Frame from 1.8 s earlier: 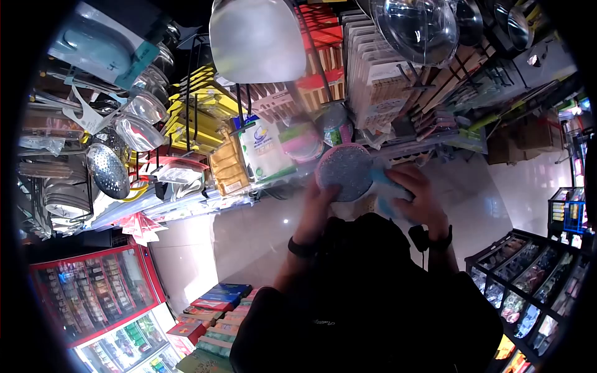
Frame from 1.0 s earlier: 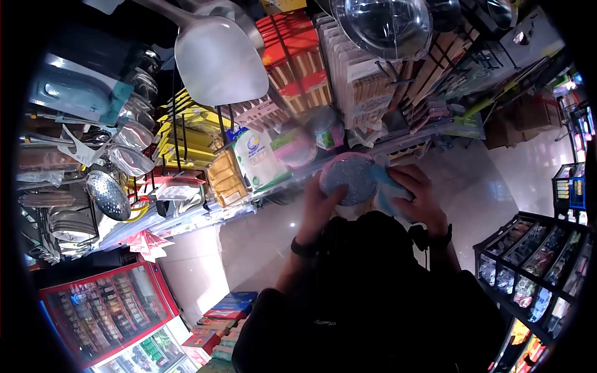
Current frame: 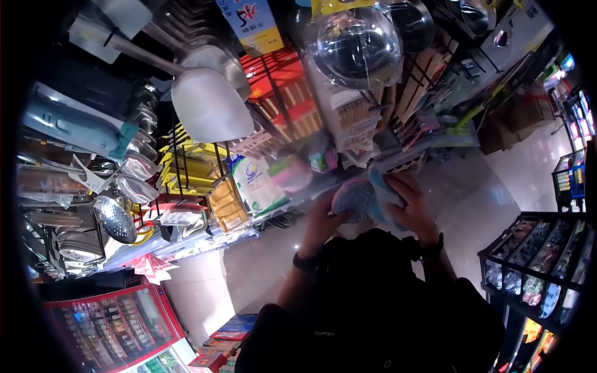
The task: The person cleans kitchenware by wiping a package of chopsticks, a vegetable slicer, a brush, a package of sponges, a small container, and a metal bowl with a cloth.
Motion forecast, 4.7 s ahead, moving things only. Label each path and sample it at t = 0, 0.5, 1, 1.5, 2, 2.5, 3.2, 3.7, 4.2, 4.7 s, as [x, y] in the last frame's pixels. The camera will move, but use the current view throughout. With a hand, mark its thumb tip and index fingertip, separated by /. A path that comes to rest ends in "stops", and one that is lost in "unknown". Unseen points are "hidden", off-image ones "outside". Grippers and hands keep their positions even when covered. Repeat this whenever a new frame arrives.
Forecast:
blue and white striped cloth: [383, 195] [379, 203] [383, 186] [410, 193] [412, 185] [425, 198] [404, 195] [394, 199] [400, 192] [429, 167]
round pink and gray sponge package: [353, 200] [355, 192] [373, 201] [394, 190] [410, 186] [336, 154] [319, 147] [316, 145] [312, 144] [307, 139]
left hand: [351, 212]/[346, 190] [348, 205]/[343, 186] [370, 209]/[364, 190] [379, 204]/[375, 186] [392, 197]/[388, 181] [328, 165]/[324, 161] [312, 157]/[306, 157] [321, 158]/[315, 159] [320, 157]/[319, 155] [327, 150]/[320, 150]
right hand: [389, 203]/[384, 179] [387, 212]/[381, 191] [393, 206]/[386, 184] [417, 203]/[411, 181] [419, 193]/[412, 174] [428, 202]/[422, 181] [408, 201]/[404, 178] [398, 206]/[395, 181] [405, 197]/[400, 174] [434, 172]/[426, 150]

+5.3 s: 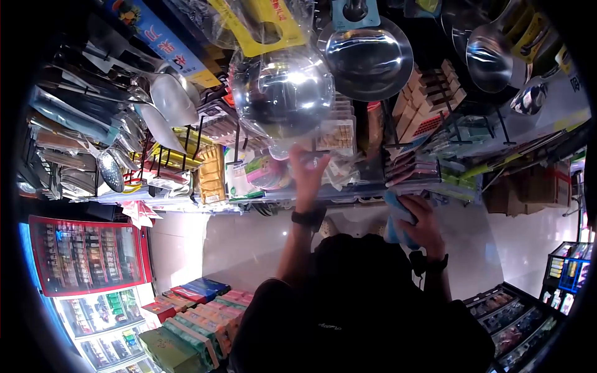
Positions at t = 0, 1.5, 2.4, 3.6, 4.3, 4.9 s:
blue and white striped cloth: [398, 217] [357, 212] [375, 205] [359, 248] [379, 264] [402, 245]
package of wooden chopsticks: [331, 140] [339, 178] [327, 182] [323, 206] [349, 218] [358, 214]
left hand: [325, 157]/[306, 147] [329, 207]/[329, 191] [324, 209]/[328, 188] [340, 238]/[331, 180] [342, 242]/[340, 191] [341, 235]/[338, 194]
right hand: [401, 223]/[400, 198] [366, 222]/[357, 206] [381, 214]/[386, 184] [360, 252]/[349, 221] [379, 251]/[366, 223] [398, 246]/[404, 210]

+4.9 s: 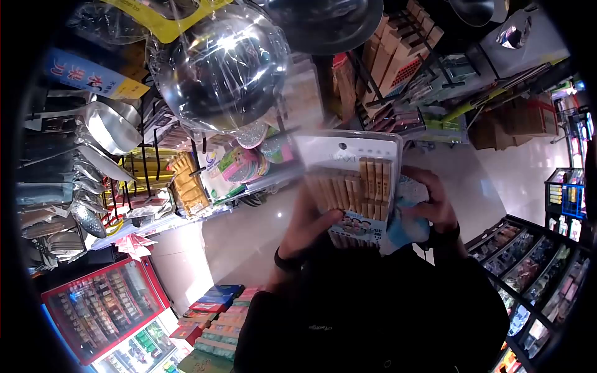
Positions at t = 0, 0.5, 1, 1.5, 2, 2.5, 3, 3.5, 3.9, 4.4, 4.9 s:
blue and white striped cloth: [409, 211] [406, 259] [380, 252] [399, 232] [376, 172] [371, 168] [355, 172] [368, 186] [370, 182] [360, 171] [372, 171]
package of wooden chopsticks: [352, 189] [385, 212] [370, 324] [375, 261] [342, 169] [336, 160] [311, 157] [317, 160] [278, 166] [279, 156] [296, 127]
left hand: [339, 216]/[323, 171] [355, 249]/[344, 205] [319, 314]/[320, 285] [340, 274]/[341, 246] [346, 198]/[334, 178] [328, 191]/[316, 171] [311, 185]/[290, 167] [308, 184]/[289, 162] [279, 182]/[274, 168] [277, 171]/[274, 159] [298, 148]/[287, 129]
right hand: [404, 213]/[402, 172] [406, 242]/[386, 220] [418, 277]/[390, 261] [412, 251]/[388, 224] [381, 199]/[376, 179] [378, 168]/[389, 138] [369, 194]/[353, 180] [379, 189]/[368, 167] [383, 188]/[372, 167] [376, 179]/[363, 157] [384, 179]/[377, 156]

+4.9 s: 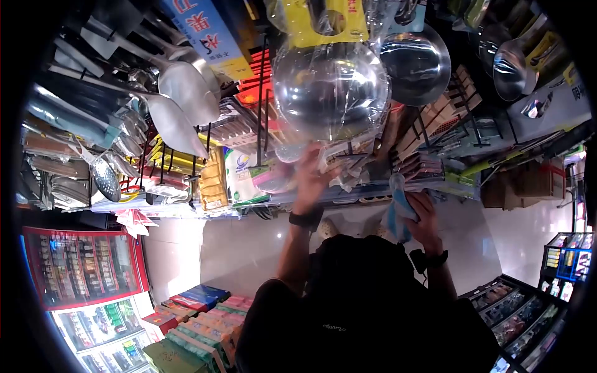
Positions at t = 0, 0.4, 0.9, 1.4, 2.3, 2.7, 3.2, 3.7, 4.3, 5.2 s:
blue and white striped cloth: [398, 207] [405, 210] [409, 213] [407, 216] [411, 208] [400, 181] [402, 180] [400, 192] [387, 225] [387, 251]
package of wooden chopsticks: [343, 154] [348, 152] [353, 154] [354, 154] [353, 205] [355, 220] [359, 221] [351, 216] [313, 207] [329, 216]
package of wooden chopsticks: hidden hidden hidden [364, 138] [355, 174] [362, 183] [368, 184] [365, 181] [333, 181] [346, 214]
left hand: [339, 172]/[335, 153] [348, 173]/[335, 161] [352, 168]/[343, 160] [350, 169]/[344, 161] [335, 221]/[337, 196] [337, 235]/[344, 211] [340, 234]/[347, 212] [336, 232]/[342, 214] [306, 229]/[311, 202] [323, 222]/[334, 198]
right hand: [407, 216]/[406, 195] [411, 218]/[413, 197] [414, 221]/[417, 199] [414, 224]/[415, 202] [418, 215]/[425, 193] [411, 199]/[405, 184] [408, 202]/[405, 181] [394, 211]/[399, 193] [389, 224]/[390, 203] [381, 251]/[368, 222]

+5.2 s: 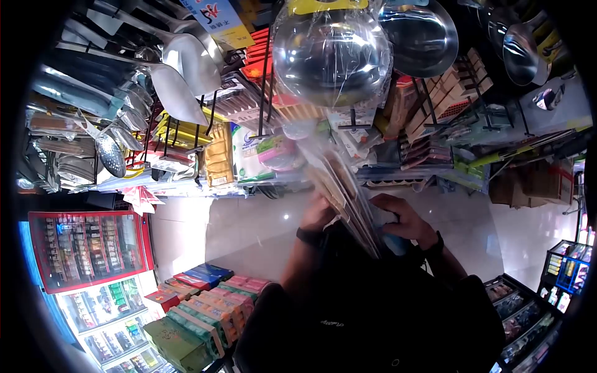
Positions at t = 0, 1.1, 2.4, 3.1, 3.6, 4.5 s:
blue and white striped cloth: [390, 233] [352, 217] [399, 221] [398, 185] [406, 192] [415, 202]
package of wooden chopsticks: [332, 194] [306, 203] [348, 178] [337, 169] [362, 144] [363, 147]
package of wooden chopsticks: [349, 191] [319, 194] [356, 152] [341, 151] [366, 127] [370, 128]
left hand: [325, 199]/[338, 175] [319, 179]/[325, 183] [335, 189]/[332, 158] [326, 178]/[323, 158] [344, 156]/[337, 132] [345, 158]/[336, 134]
right hand: [383, 233]/[372, 202] [361, 237]/[343, 201] [389, 205]/[385, 184] [396, 174]/[403, 147] [407, 181]/[415, 155] [420, 189]/[429, 167]

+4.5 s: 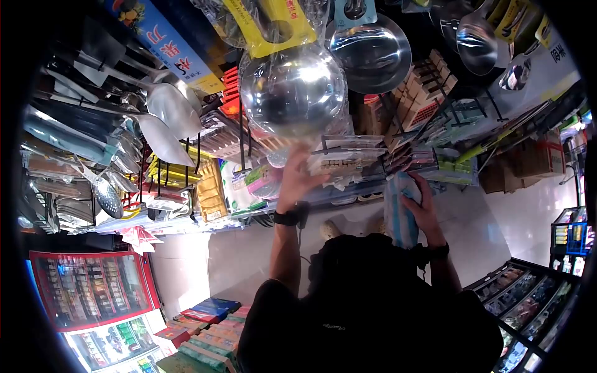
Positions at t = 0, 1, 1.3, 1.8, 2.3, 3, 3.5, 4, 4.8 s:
package of wooden chopsticks: [343, 166] [341, 163] [331, 170] [330, 167] [330, 156] [324, 160] [326, 156] [329, 149] [329, 136]
package of wooden chopsticks: [347, 146] [341, 143] [331, 146] [333, 139] [335, 129] [334, 129] [337, 124] [337, 124] hidden
left hand: [327, 179]/[316, 158] [325, 178]/[315, 152] [324, 188]/[309, 159] [328, 185]/[315, 162] [326, 173]/[316, 156] [314, 173]/[307, 167] [318, 175]/[305, 158] [323, 169]/[308, 156] [317, 153]/[287, 144]

